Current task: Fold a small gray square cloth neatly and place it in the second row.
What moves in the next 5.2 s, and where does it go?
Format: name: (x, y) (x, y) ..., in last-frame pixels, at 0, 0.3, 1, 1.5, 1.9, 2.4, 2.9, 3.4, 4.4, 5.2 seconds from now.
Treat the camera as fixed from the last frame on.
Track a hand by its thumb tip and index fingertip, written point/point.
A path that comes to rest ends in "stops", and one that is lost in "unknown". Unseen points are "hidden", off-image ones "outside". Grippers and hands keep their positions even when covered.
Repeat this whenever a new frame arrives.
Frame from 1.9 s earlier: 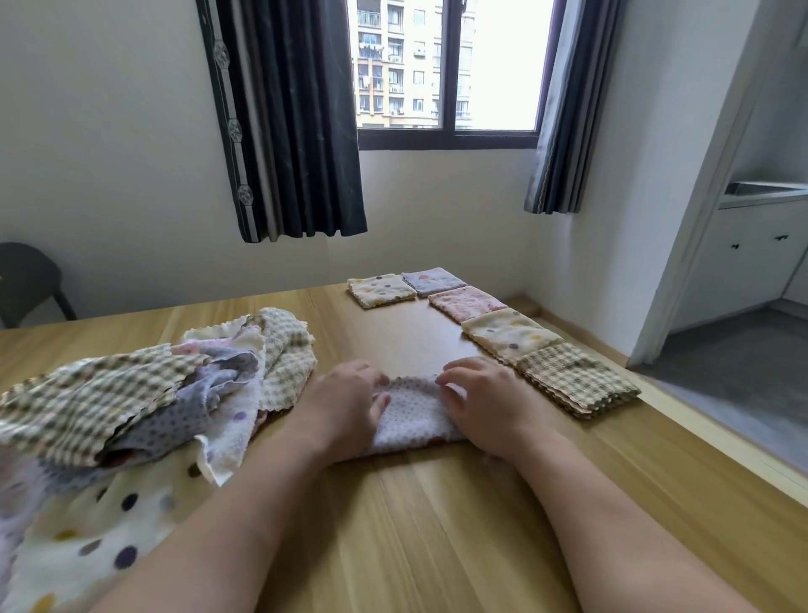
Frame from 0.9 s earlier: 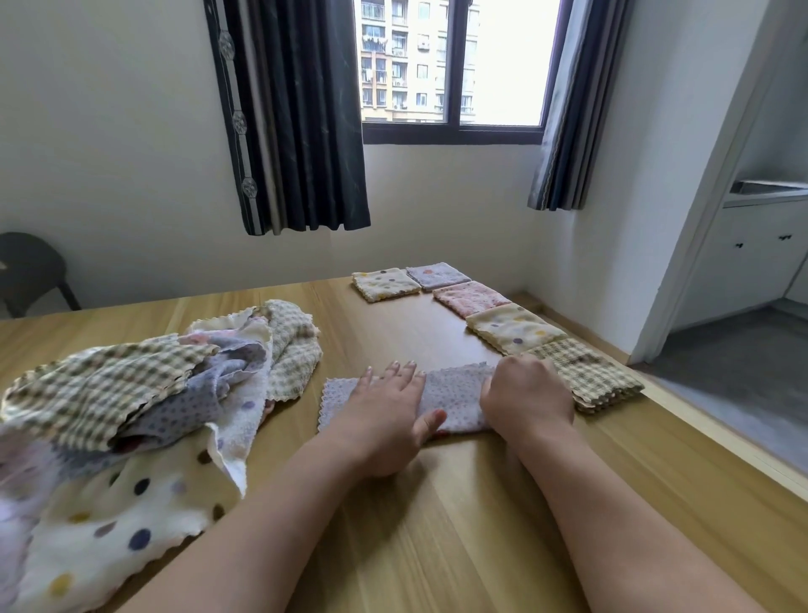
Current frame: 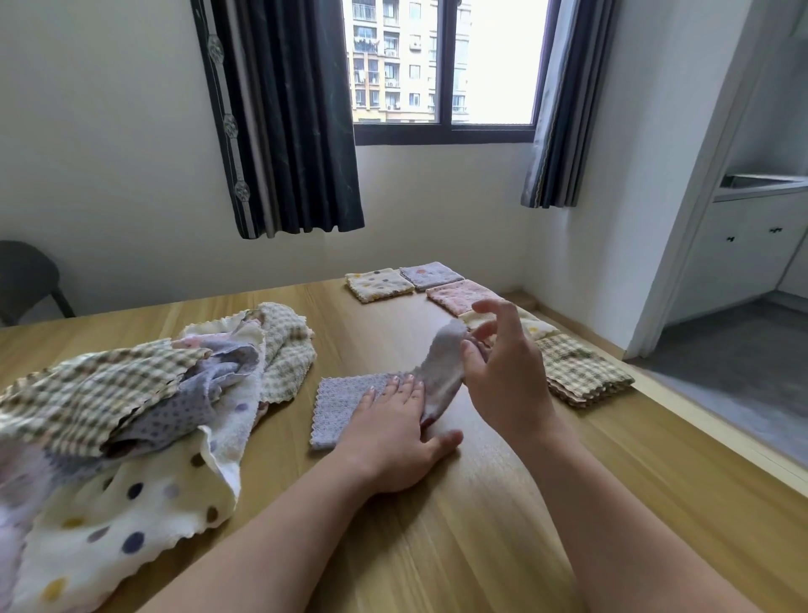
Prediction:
gray dotted cloth: (419, 383) (421, 376) (388, 369) (391, 385) (404, 394) (408, 392) (403, 371) (355, 346) (429, 416) (419, 401)
left hand: (457, 425)/(423, 372) (381, 394)/(414, 385) (319, 308)/(322, 315) (353, 309)/(348, 296) (406, 324)/(405, 307) (419, 323)/(432, 304) (412, 319)/(422, 293) (354, 279)/(363, 260) (380, 372)/(365, 364) (394, 402)/(404, 403)
right hand: (467, 341)/(473, 305) (493, 342)/(475, 325) (485, 331)/(487, 347) (465, 347)/(442, 337) (423, 359)/(425, 353) (426, 348)/(432, 343) (423, 356)/(434, 362) (397, 414)/(397, 407) (455, 360)/(472, 348) (436, 406)/(430, 415)

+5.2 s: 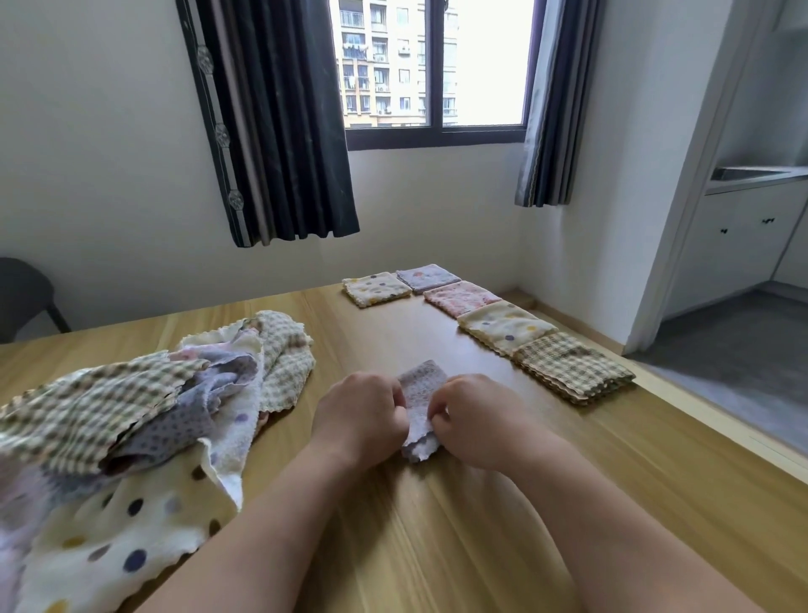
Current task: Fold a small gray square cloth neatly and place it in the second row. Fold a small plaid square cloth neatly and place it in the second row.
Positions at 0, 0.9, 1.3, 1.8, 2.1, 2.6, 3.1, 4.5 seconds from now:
gray dotted cloth: (420, 407) (409, 333) (398, 315) (406, 316) stops
yellow-green plaid cloth: (91, 407) (91, 407) (91, 407) (91, 407) (70, 420) (34, 422) (249, 239) (267, 373)
left hand: (395, 407)/(405, 408) (357, 398)/(370, 363) (355, 401)/(371, 367) (288, 347)/(293, 337) (214, 347)/(199, 338) (140, 350)/(136, 350) (245, 194)/(209, 252) (227, 225)/(273, 280)
right hand: (437, 409)/(432, 419) (398, 355)/(407, 360) (398, 332)/(401, 338) (383, 343)/(371, 327) (320, 352)/(313, 336) (323, 336)/(310, 328) (225, 317)/(241, 255) (293, 319)/(289, 276)

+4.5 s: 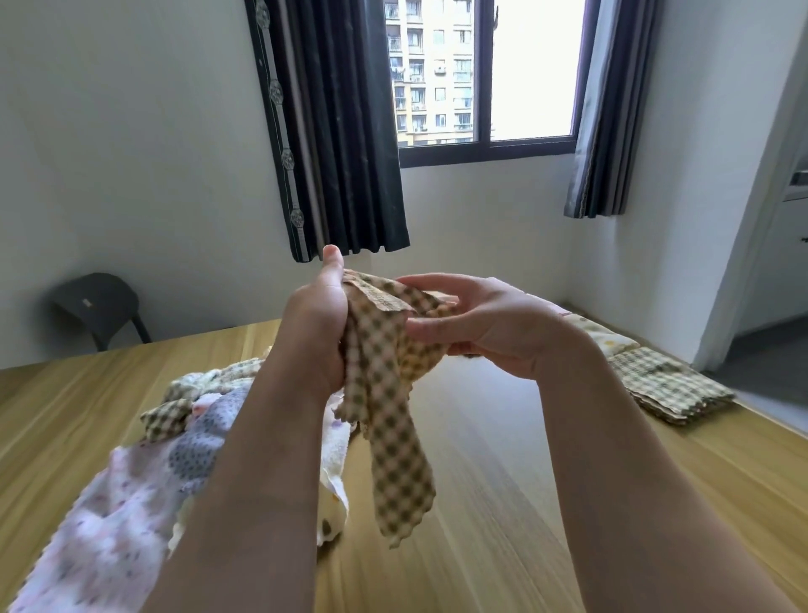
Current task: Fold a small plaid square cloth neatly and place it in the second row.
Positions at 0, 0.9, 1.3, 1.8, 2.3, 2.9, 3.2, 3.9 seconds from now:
yellow-green plaid cloth: (385, 379) (432, 359) (454, 358) (490, 410) (478, 432) (496, 410) (509, 415) (518, 419)
left hand: (341, 241)/(373, 292) (396, 294)/(366, 330) (368, 331)/(373, 326) (404, 343)/(414, 338) (385, 374)/(394, 368) (408, 383)/(418, 376) (452, 445)/(450, 435) (482, 447)/(459, 429)
right hand: (407, 329)/(396, 288) (452, 251)/(469, 276) (491, 241)/(493, 269) (529, 292)/(535, 309) (548, 361)/(540, 361) (567, 401)/(554, 397) (586, 416)/(557, 412) (590, 379)/(565, 373)

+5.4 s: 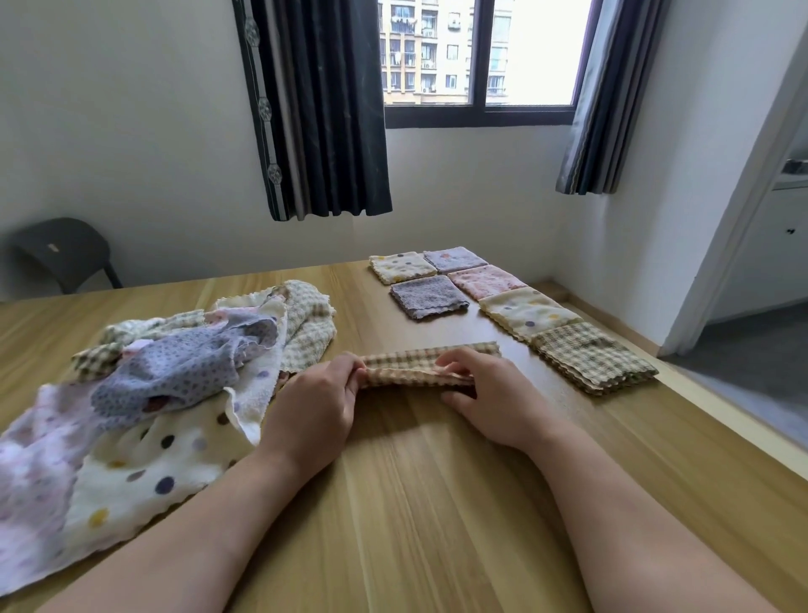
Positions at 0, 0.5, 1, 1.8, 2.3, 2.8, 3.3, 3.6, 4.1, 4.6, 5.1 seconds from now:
yellow-green plaid cloth: (417, 367) (420, 365) (410, 362) (414, 357) (416, 360) (417, 353) (421, 396) (408, 389) (413, 397) (403, 404) (404, 407)
left hand: (358, 368)/(360, 373) (344, 384)/(354, 365) (336, 342)/(337, 345) (328, 339)/(328, 328) (330, 335)/(330, 339) (339, 360)/(337, 360) (379, 372)/(346, 394) (403, 386)/(400, 354) (373, 374)/(340, 358) (329, 382)/(336, 375) (336, 350)/(318, 340)
right hand: (449, 394)/(438, 365) (499, 357)/(486, 341) (489, 328)/(486, 329) (504, 320)/(497, 316) (505, 320)/(501, 316) (505, 336)/(500, 350) (488, 370)/(492, 386) (409, 381)/(395, 348) (462, 367)/(475, 350) (479, 371)/(477, 366) (462, 381)/(463, 383)

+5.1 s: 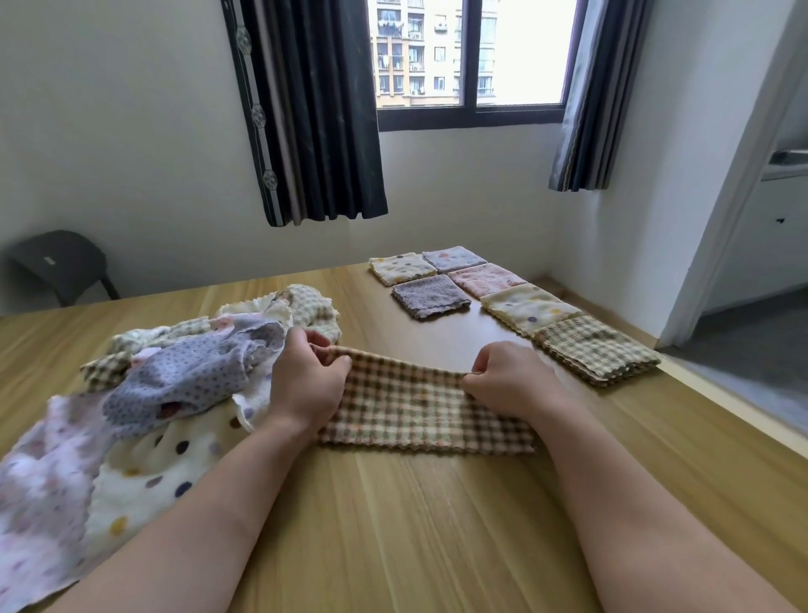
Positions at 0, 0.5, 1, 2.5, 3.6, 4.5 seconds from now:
yellow-green plaid cloth: (414, 404) (388, 395) (380, 376) (367, 369) (398, 375) (428, 409)
left hand: (344, 350)/(327, 341) (307, 315)/(335, 316) (347, 314)/(377, 314) (362, 313)/(372, 305) (363, 333)/(365, 318) (396, 368)/(377, 347)
right hand: (470, 377)/(471, 379) (455, 397)/(400, 384) (414, 404)/(403, 403) (403, 408)/(393, 400) (433, 332)/(439, 316) (452, 351)/(466, 336)

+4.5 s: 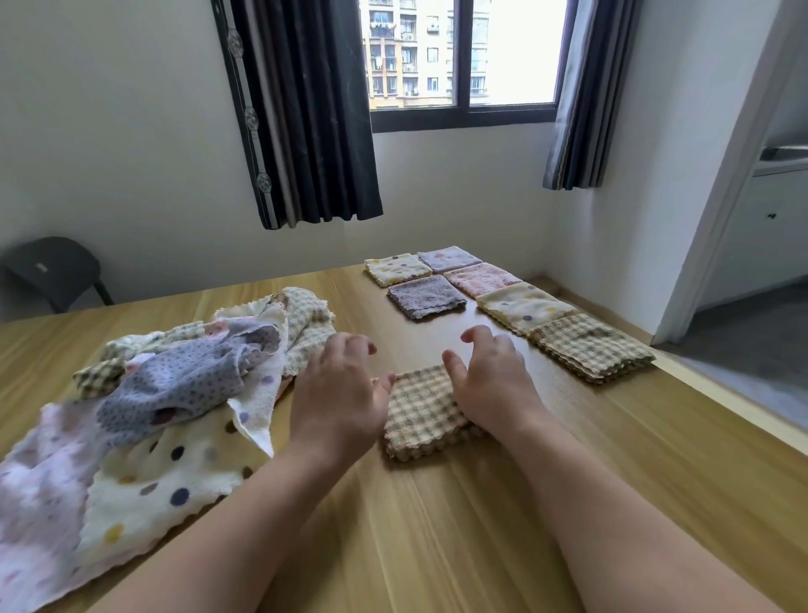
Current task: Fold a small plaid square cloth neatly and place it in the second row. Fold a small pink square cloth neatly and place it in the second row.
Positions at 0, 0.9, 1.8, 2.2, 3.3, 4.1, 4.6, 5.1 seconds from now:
yellow-green plaid cloth: (424, 409) (425, 409) (466, 331) (479, 323) (494, 334) stops
pink speckled cloth: (40, 499) (40, 499) (40, 499) (40, 499) (6, 534) outside (328, 360) (395, 377)
left hand: (392, 370)/(373, 349) (414, 413)/(419, 408) (415, 355)/(437, 338) (422, 343)/(443, 326) outside outside (268, 176)/(280, 163) (370, 234)/(363, 235)
right hand: (448, 351)/(462, 336) (453, 410)/(432, 413) (459, 361)/(469, 352) (455, 355)/(473, 338) (269, 504)/(277, 492) (283, 486)/(283, 464) (349, 392)/(385, 301) (464, 299)/(463, 288)

